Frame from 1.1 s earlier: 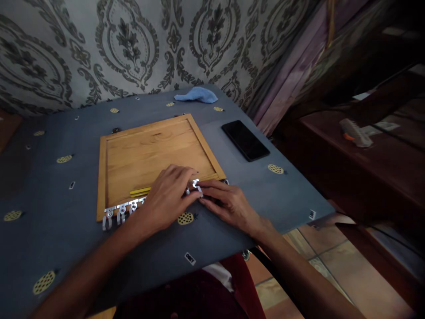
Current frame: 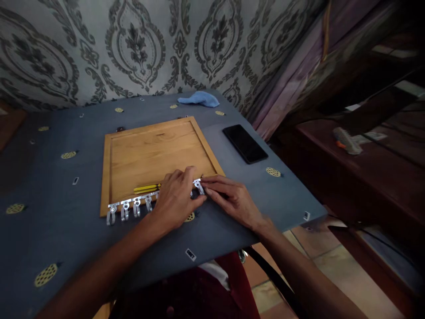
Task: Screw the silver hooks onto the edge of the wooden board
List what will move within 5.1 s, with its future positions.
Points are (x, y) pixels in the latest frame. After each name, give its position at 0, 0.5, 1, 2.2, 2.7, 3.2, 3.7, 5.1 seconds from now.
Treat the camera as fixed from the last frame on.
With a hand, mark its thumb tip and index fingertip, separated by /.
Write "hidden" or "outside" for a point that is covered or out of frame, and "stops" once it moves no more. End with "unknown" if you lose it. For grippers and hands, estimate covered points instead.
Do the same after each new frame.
yellow-handled screwdriver: (152, 188) (152, 188) (152, 188) (152, 188) (152, 188) (152, 188) (152, 188) (139, 172)
right hand: (207, 189)/(197, 188) (202, 175)/(200, 179) (201, 170)/(198, 172) (206, 172)/(203, 176) (200, 186)/(201, 183) (198, 185)/(199, 180) (195, 186)/(199, 182) (138, 174)/(134, 172)

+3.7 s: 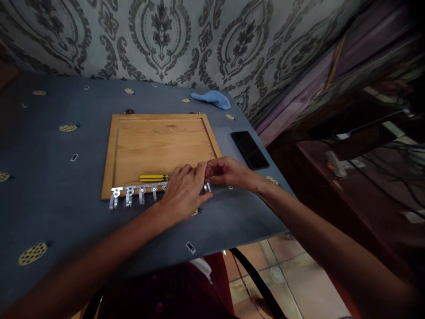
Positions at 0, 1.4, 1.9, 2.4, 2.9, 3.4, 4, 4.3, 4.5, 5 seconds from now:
yellow-handled screwdriver: (159, 177) (149, 159) (247, 151) (238, 161) (239, 161) (237, 164) (232, 167) stops
right hand: (204, 182)/(208, 179) (148, 161)/(145, 158) (269, 128)/(269, 119) (250, 147)/(252, 134) (248, 148)/(249, 137) (233, 161)/(235, 148) (224, 167)/(228, 154) (219, 172)/(221, 166) (217, 169)/(221, 164) (215, 170)/(222, 167)

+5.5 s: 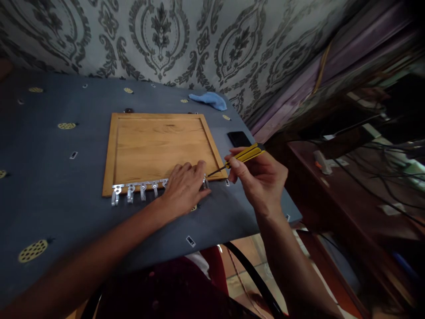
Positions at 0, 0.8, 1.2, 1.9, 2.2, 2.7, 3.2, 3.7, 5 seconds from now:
yellow-handled screwdriver: (237, 159) (229, 164) (230, 162) (229, 166) (228, 168) (229, 165) (225, 165) (226, 164) (229, 155)
left hand: (206, 189)/(203, 167) (206, 189)/(203, 168) (206, 188)/(204, 171) (207, 188)/(204, 172) (207, 188)/(204, 173) (206, 188)/(204, 173) (206, 187)/(203, 170) (212, 163)/(215, 156) (233, 152)/(241, 147)
right hand: (227, 158)/(228, 153) (217, 172)/(218, 164) (219, 168)/(221, 160) (218, 172)/(213, 162) (209, 172)/(212, 170) (216, 170)/(213, 162) (213, 167)/(212, 166) (216, 165)/(215, 171) (207, 189)/(209, 194)

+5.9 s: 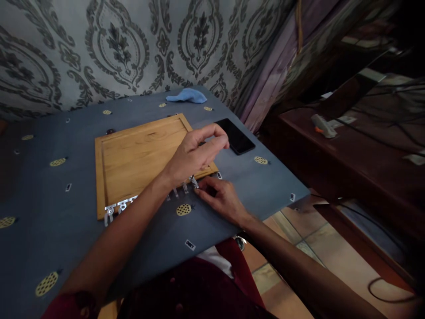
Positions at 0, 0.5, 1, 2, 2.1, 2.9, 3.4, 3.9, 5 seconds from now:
yellow-handled screwdriver: (188, 159) (183, 162) (185, 163) (190, 152) (191, 151) (186, 168) hidden hidden hidden
left hand: (227, 136)/(222, 148) (186, 111)/(191, 129) (195, 120)/(196, 136) (215, 128)/(214, 133) (208, 123)/(206, 132) (204, 116)/(204, 132) (211, 126)/(212, 135) (229, 137)/(228, 140) (206, 150)/(208, 142)

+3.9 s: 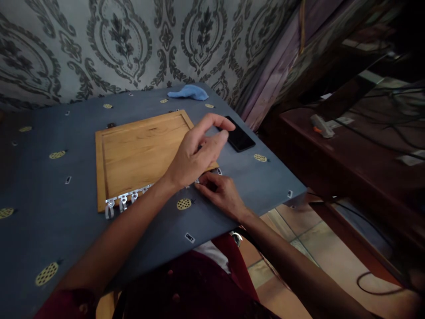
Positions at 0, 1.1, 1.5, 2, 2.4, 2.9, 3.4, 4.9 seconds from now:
left hand: (235, 130)/(233, 134) (209, 145)/(211, 137) (202, 148)/(216, 135) (204, 146)/(209, 142) (205, 151)/(210, 145) (206, 155)/(212, 153) (209, 155)/(212, 160) (215, 125)/(215, 131)

